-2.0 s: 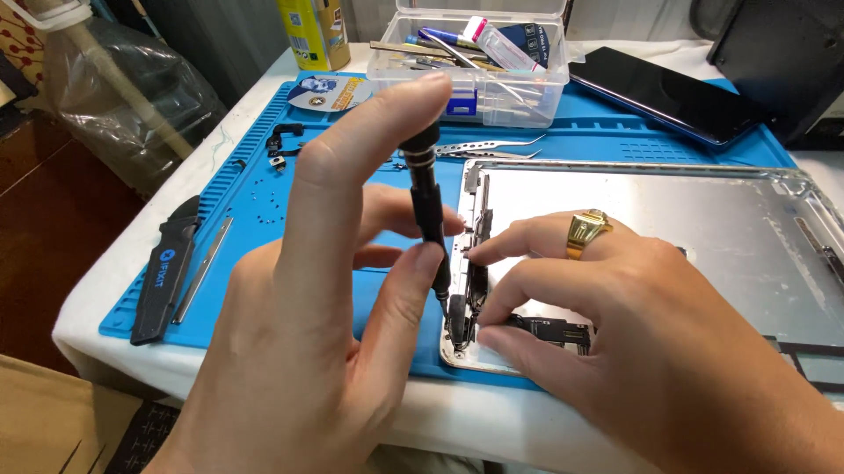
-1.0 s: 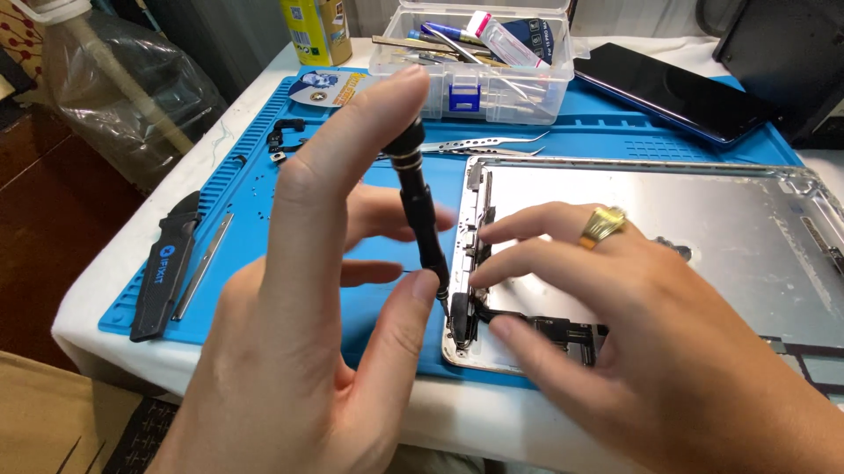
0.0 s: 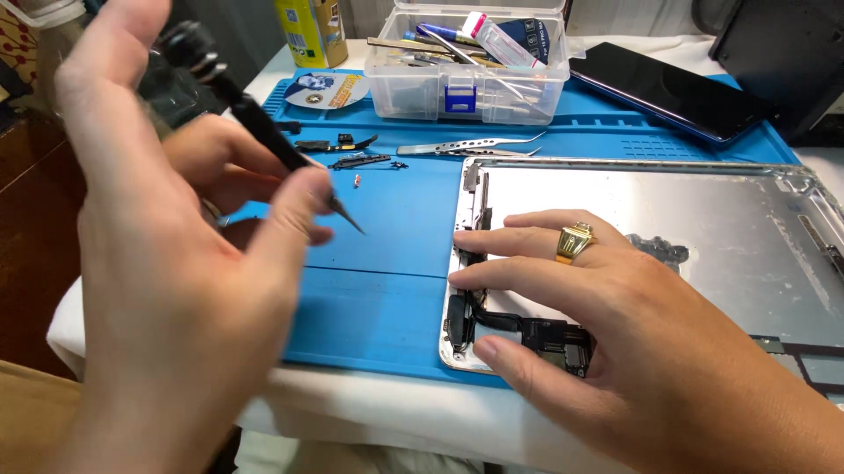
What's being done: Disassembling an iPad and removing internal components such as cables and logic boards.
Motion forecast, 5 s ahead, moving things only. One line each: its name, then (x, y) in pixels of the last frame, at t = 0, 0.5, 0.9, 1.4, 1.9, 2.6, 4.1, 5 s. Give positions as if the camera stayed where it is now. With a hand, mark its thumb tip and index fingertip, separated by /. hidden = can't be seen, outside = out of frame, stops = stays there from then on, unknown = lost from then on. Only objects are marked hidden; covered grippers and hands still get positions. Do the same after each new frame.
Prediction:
black precision screwdriver: (262, 128) (203, 117) (144, 105) (176, 149) (181, 143) (166, 137) (352, 224) (428, 243)
left hand: (281, 185)/(237, 102) (235, 138)/(193, 105) (177, 125)/(127, 71) (214, 181)/(173, 142) (222, 170)/(179, 136) (196, 153)/(160, 119) (321, 199)/(292, 165) (327, 209)/(299, 169)

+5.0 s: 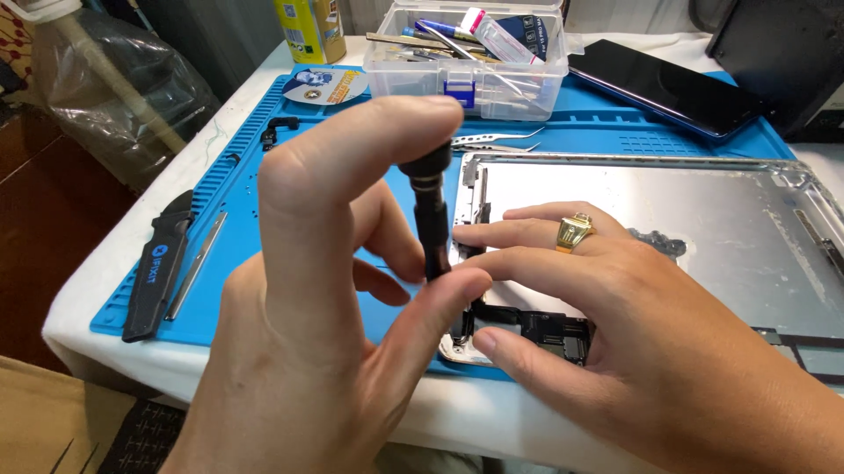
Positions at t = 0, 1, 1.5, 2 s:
black precision screwdriver: (434, 234) (408, 212) (402, 210) (188, 130)
left hand: (334, 200)/(306, 160) (311, 210)/(279, 166) (329, 212)/(299, 169) (222, 174)/(182, 125)
right hand: (493, 348)/(462, 280) (490, 346)/(457, 298) stops

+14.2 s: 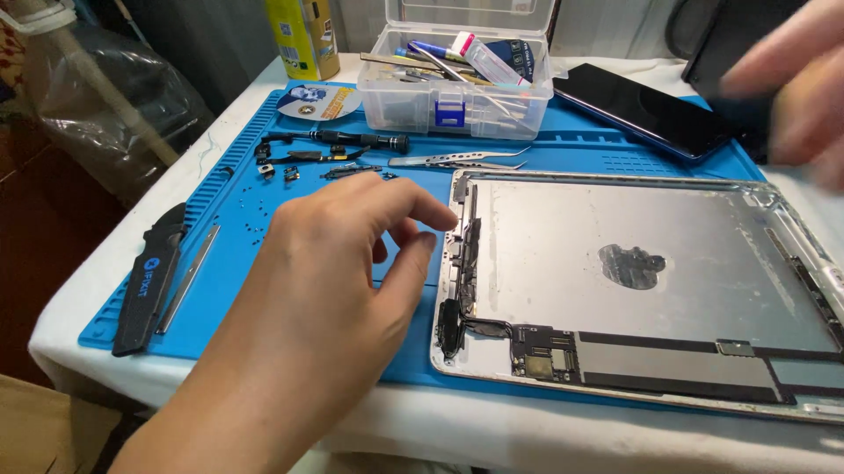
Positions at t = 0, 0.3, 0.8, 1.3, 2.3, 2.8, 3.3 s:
iPad logic board with flex cables: (567, 355) (567, 355) (555, 351) (551, 351) (548, 315) (558, 313) (555, 305)
left hand: (421, 249)/(445, 238) (428, 291)/(456, 288) (418, 286)/(442, 275) (411, 285)/(439, 274) (454, 302)/(455, 326) (429, 305)/(437, 325) (373, 251)/(382, 256)
right hand: (708, 181)/(657, 144) (588, 380)/(581, 326) (573, 400)/(581, 353) (573, 368)/(578, 331) (549, 295)/(531, 315) (537, 364)/(521, 315) (528, 355)/(529, 311)

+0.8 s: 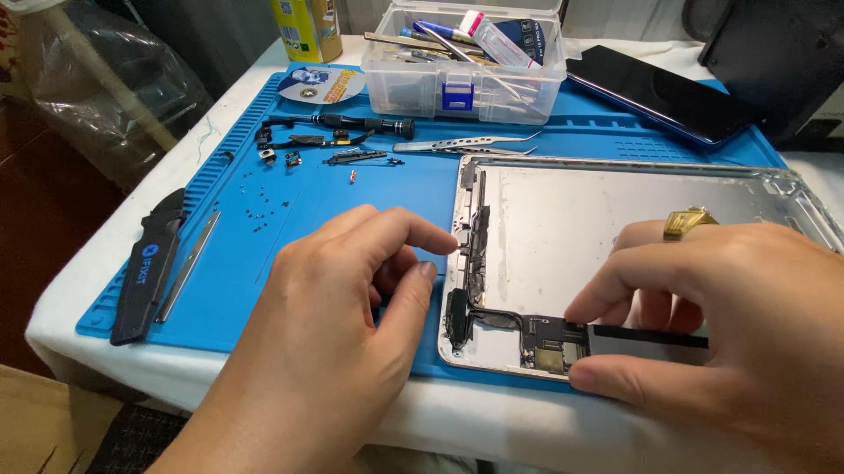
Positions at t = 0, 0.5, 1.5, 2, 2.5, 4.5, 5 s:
iPad logic board with flex cables: (564, 345) (561, 345) (558, 308) (569, 306) stops
left hand: (422, 277)/(447, 265) (415, 275)/(444, 264) (460, 294)/(461, 318) (434, 297)/(443, 318) (376, 240)/(385, 245) unknown
right hand: (581, 395)/(591, 347) (582, 362)/(588, 325) (559, 287)/(539, 307) (545, 358)/(528, 307) (536, 349)/(537, 303) (529, 352)/(486, 299) (531, 345)/(491, 294)

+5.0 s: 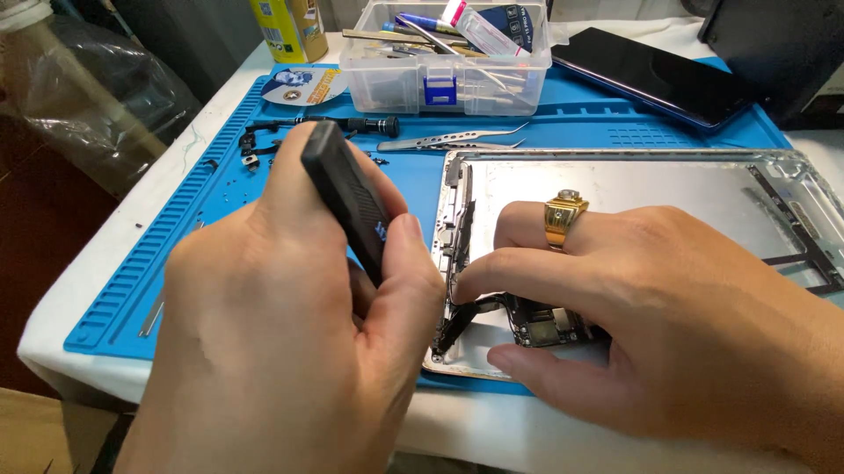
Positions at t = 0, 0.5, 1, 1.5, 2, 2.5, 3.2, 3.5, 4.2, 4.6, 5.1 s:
black iFixit pry knife: hidden hidden (542, 212) (325, 229) (387, 189) (492, 195) (562, 208) (340, 224) (332, 225) (394, 217) (302, 225)
iPad logic board with flex cables: (553, 324) (569, 328) (567, 329) (558, 323) (562, 320) (556, 319) (567, 321) (566, 319) (558, 309) (530, 318) (529, 326)
right hand: (520, 364)/(477, 310) (522, 368)/(517, 330) (508, 367)/(504, 320) (514, 365)/(478, 317) (511, 361)/(483, 319) (515, 360)/(503, 324) (527, 364)/(521, 335) (517, 360)/(488, 322) (518, 345)/(500, 306) (446, 371)/(494, 300) (472, 350)/(467, 292)

